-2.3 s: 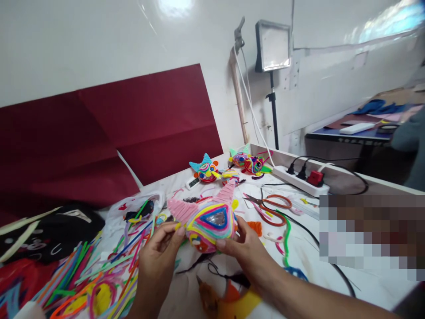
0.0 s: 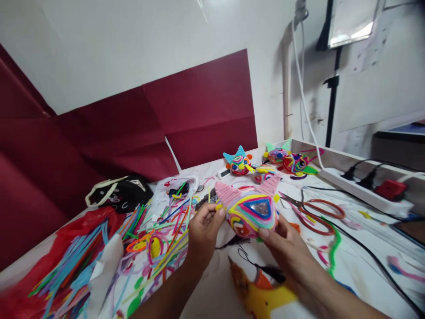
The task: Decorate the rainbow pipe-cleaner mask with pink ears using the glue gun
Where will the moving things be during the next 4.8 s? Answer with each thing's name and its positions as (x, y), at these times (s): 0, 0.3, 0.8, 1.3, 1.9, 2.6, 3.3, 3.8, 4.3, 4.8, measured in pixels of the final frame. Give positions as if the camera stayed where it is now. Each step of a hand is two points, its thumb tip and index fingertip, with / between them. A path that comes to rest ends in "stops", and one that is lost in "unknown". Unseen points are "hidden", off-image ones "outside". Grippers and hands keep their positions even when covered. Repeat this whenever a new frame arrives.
rainbow pipe-cleaner mask with pink ears: (251, 210) (253, 210) (253, 209) (253, 210) (252, 215) (253, 216) (254, 213) (258, 208) (238, 212) (217, 212)
small yellow pipe-cleaner coil: (218, 207) (220, 208) (221, 208) (233, 261) stops
left hand: (225, 210)/(224, 212) (226, 210)/(224, 211) (220, 209)/(220, 207) (223, 210)/(219, 205) (221, 223)/(224, 211) (222, 229)/(223, 219) (221, 242)/(203, 196) (224, 240)/(210, 193) (246, 243)/(233, 205) (221, 232)/(208, 202)
right hand: (259, 227)/(258, 202) (259, 225)/(259, 202) (261, 225)/(259, 200) (262, 224)/(260, 200) (271, 218)/(261, 200) (273, 219)/(260, 200) (274, 220)/(261, 210) (276, 217)/(264, 208) (251, 227)/(245, 211) (250, 219)/(242, 213)

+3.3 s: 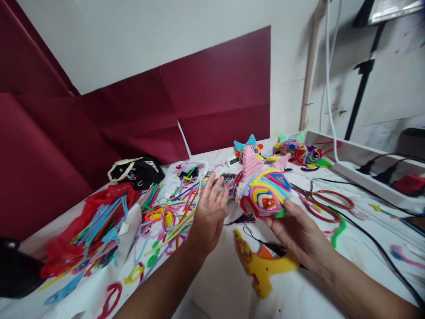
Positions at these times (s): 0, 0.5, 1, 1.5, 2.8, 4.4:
rainbow pipe-cleaner mask with pink ears: (263, 191) (267, 186) (248, 188) (228, 188) (224, 191) (224, 194)
yellow hot glue gun: (262, 264) (262, 264) (262, 264) (262, 264) (258, 266) (231, 249)
left hand: (230, 213)/(215, 174) (233, 212)/(221, 173) (255, 212)/(243, 183) (231, 204)/(219, 180) (229, 206)/(216, 183) (237, 216)/(201, 189)
right hand: (282, 197)/(270, 189) (285, 194)/(273, 187) (260, 201)/(254, 190) (259, 195)/(250, 192) (282, 269)/(264, 256) (250, 262)/(229, 235)

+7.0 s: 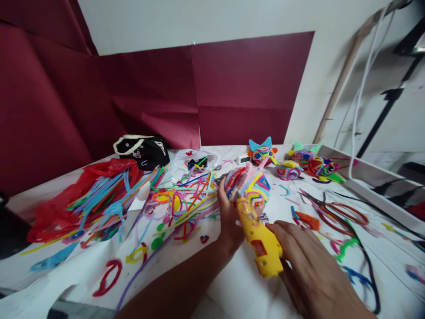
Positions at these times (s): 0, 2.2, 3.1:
yellow hot glue gun: (260, 238) (263, 239) (272, 257)
right hand: (284, 255)/(269, 231) (280, 257)/(268, 232) (296, 262)/(278, 236)

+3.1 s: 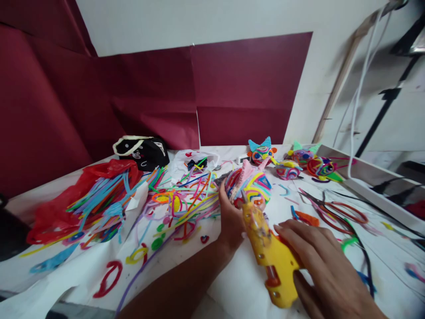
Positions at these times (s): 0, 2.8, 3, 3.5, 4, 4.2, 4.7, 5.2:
yellow hot glue gun: (272, 257) (295, 287) stops
left hand: (263, 206)/(227, 179) (267, 206)/(237, 180) (267, 205)/(238, 180) (267, 205)/(237, 181) (267, 204)/(238, 182) (267, 204)/(239, 183) (268, 205)/(237, 180) (264, 203)/(242, 179)
right hand: (296, 262)/(278, 235) (237, 185)/(237, 189) (236, 186)/(239, 190) (236, 186)/(240, 192) (236, 187)/(238, 191) (237, 187)/(238, 189) (236, 182)/(232, 181) (324, 192)/(310, 186)

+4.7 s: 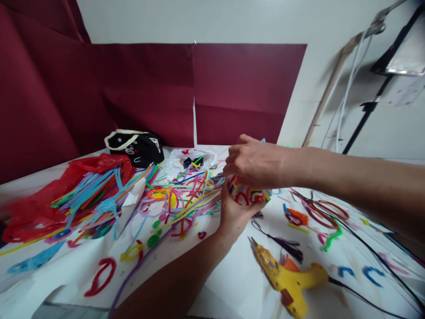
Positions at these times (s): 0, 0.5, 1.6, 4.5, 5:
left hand: (266, 201)/(236, 177) (262, 199)/(240, 177) (256, 199)/(240, 180) (254, 197)/(240, 180) (252, 200)/(241, 186)
right hand: (237, 178)/(233, 177) (321, 185)/(309, 181) (338, 216)/(321, 221) unknown

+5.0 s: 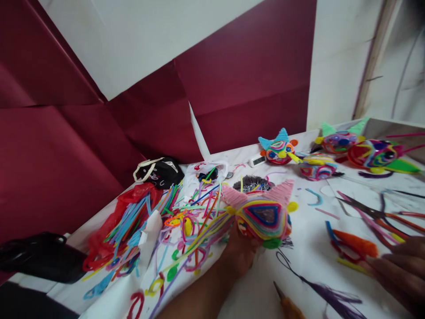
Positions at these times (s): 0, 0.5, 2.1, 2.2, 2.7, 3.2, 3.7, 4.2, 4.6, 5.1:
rainbow pipe-cleaner mask with pink ears: (262, 218) (260, 212) (318, 174) (315, 176) (308, 178) (313, 176) (311, 173) (307, 174) (303, 175) (301, 174)
small yellow pipe-cleaner coil: (230, 211) (229, 208) (260, 176) (260, 178) (254, 178) (257, 178) (254, 176) (251, 177) (248, 177) (245, 178)
left hand: (262, 239)/(251, 212) (258, 235)/(248, 210) (318, 209)/(318, 188) (316, 212)/(319, 195) (307, 211)/(305, 182) (312, 211)/(304, 177) (310, 210)/(299, 175) (305, 209)/(291, 173) (301, 208)/(283, 172) (300, 210)/(286, 176)

